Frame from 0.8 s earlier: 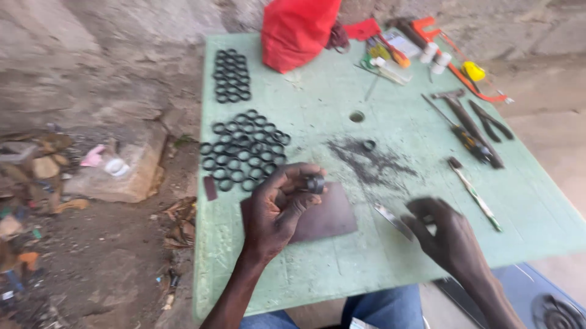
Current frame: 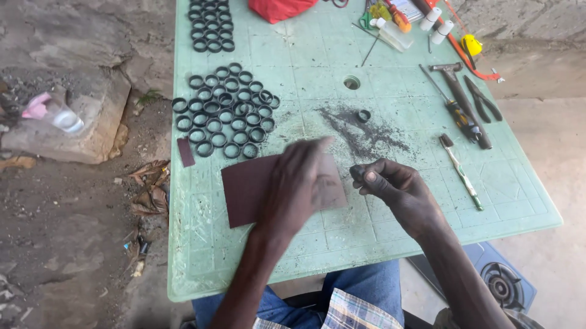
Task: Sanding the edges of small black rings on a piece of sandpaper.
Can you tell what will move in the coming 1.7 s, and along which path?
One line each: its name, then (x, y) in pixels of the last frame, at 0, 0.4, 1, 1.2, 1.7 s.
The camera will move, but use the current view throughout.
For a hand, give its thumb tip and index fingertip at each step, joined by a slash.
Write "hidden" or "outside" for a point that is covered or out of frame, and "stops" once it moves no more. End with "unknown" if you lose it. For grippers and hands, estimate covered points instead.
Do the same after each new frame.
small black ring: (358, 173) (384, 160) (413, 151) (418, 157) hidden
maroon sandpaper sheet: (283, 188) (291, 180) (288, 154) (309, 164) (275, 120)
left hand: (331, 183)/(331, 144) (325, 164)/(320, 142) (324, 139)/(335, 122) (328, 133)/(335, 116) (274, 56)/(264, 38)
right hand: (367, 176)/(358, 179) (393, 164)/(386, 165) (422, 153)/(415, 149) (428, 156)/(419, 151) (313, 250)/(287, 251)

